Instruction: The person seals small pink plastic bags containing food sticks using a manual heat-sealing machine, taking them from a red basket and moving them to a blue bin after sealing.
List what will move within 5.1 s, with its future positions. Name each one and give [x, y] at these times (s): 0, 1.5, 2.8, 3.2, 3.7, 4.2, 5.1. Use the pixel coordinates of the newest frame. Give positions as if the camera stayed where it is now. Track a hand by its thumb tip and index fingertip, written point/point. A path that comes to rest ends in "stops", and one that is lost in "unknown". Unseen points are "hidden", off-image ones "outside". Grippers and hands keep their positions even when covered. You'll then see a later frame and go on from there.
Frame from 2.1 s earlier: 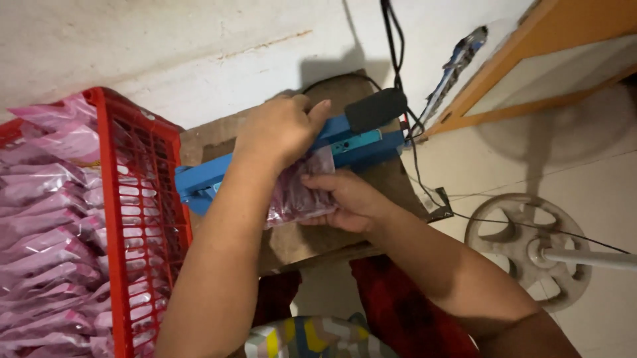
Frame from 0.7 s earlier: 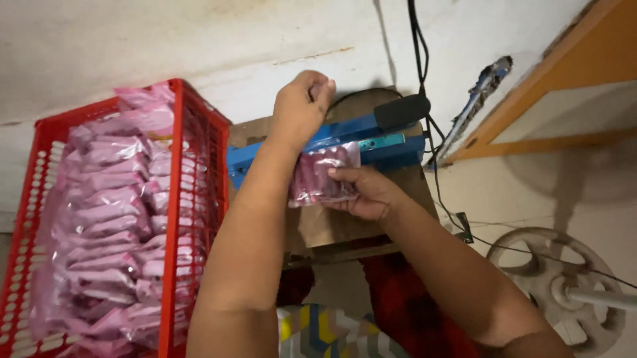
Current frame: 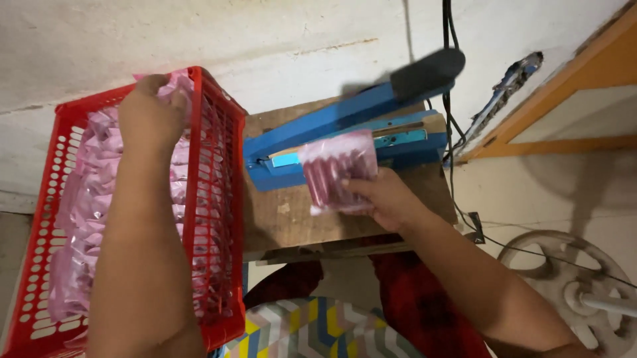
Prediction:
pink bag of food sticks: [338, 172] [369, 220] stops
pink bag of food sticks: hidden [296, 233] [360, 251] [364, 231] [358, 177] [348, 164] [349, 176]
blue heat sealer lever with black grip: [353, 108] [353, 108] [353, 108] [353, 108] [353, 108] [353, 108] [350, 128]
left hand: [178, 91]/[167, 80] [231, 220]/[232, 227] [357, 269]/[334, 246] [322, 219]/[320, 212] [337, 183]/[315, 159] [322, 113]/[306, 101] [393, 105]/[370, 107]
right hand: [342, 186]/[337, 177] [329, 227]/[321, 193] [386, 322]/[351, 215] [370, 258]/[363, 236] [359, 181]/[362, 176] [352, 156]/[349, 160] [357, 159]/[349, 163]

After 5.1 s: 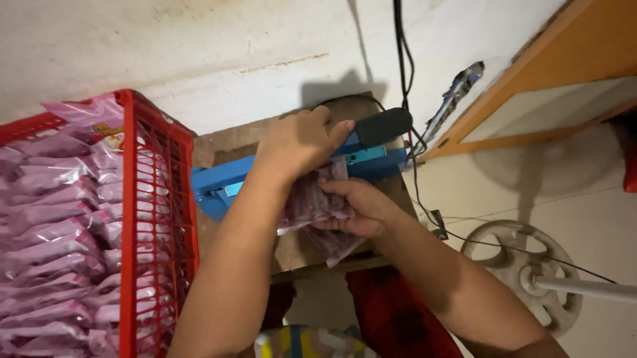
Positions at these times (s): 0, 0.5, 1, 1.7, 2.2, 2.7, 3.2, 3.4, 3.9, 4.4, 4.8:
pink bag of food sticks: [313, 197] [309, 190] [315, 194] [305, 202] [315, 231] [321, 245] stops
pink bag of food sticks: [92, 119] [92, 119] [92, 119] [94, 113] [96, 109] [93, 130] [141, 189] [256, 264] [325, 268] [350, 306] [333, 235]
blue heat sealer lever with black grip: [309, 151] [312, 135] [307, 151] [305, 141] stops
left hand: [350, 126]/[328, 126] [330, 101]/[320, 99] [327, 115]/[323, 115] [115, 56]/[85, 39] [121, 98]/[101, 102] [80, 117]/[85, 125] [23, 170]/[33, 187] [178, 234]/[191, 239] [284, 266]/[283, 249] [309, 300]/[304, 281] [295, 214]/[299, 216]
right hand: [319, 182]/[312, 184] [318, 180]/[312, 187] [316, 184]/[316, 184] [312, 204]/[306, 195] [337, 228]/[329, 207] [347, 230]/[341, 218] [295, 265]/[296, 199] [302, 273]/[295, 220] [347, 261]/[350, 253] [375, 322]/[356, 279] [329, 257]/[326, 241]

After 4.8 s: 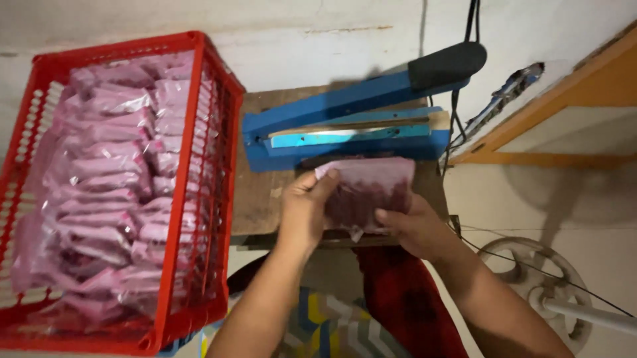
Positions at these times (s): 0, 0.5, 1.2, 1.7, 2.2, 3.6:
pink bag of food sticks: [366, 195] [348, 150] [352, 159] [349, 156] [351, 159] [348, 150]
blue heat sealer lever with black grip: [363, 94] [363, 94] [358, 112] [359, 114] [359, 113] [362, 94]
left hand: [333, 170]/[336, 173] [307, 151]/[296, 144] [396, 81]/[373, 93] [393, 85]/[379, 89] [389, 81]/[381, 81] [129, 79]/[147, 102]
right hand: [364, 206]/[363, 193] [357, 151]/[352, 148] [359, 147]/[349, 145] [360, 143]/[349, 150] [359, 145]/[350, 148] [353, 157]/[353, 153]

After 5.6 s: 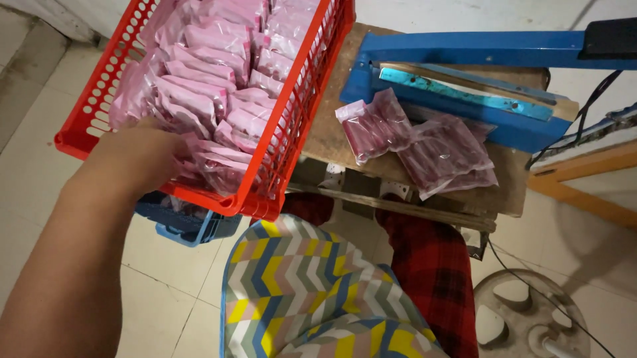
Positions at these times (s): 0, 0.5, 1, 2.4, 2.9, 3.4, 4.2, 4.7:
pink bag of food sticks: [374, 125] [374, 125] [374, 125] [374, 125] [374, 125] [374, 125] [352, 127] [337, 124]
pink bag of food sticks: hidden [171, 150] [136, 114] [455, 209] [443, 228] [433, 234] [349, 248] [346, 249]
left hand: [169, 166]/[192, 154] [160, 154]/[169, 144] [97, 97]/[137, 84] [422, 180]/[425, 165] [421, 222]/[400, 170] [414, 247]/[402, 236] [344, 265]/[325, 268] [342, 267]/[333, 263]

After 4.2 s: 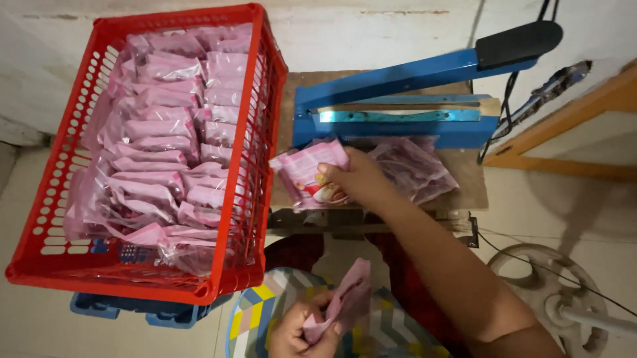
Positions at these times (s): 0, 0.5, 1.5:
pink bag of food sticks: [312, 175] [297, 175] [323, 170]
pink bag of food sticks: [340, 301] [338, 301] [378, 213]
left hand: [340, 321]/[322, 331] [339, 321]/[330, 321] [347, 213]/[341, 216]
right hand: [320, 168]/[319, 165] [300, 169]/[303, 161] [423, 190]/[412, 187]

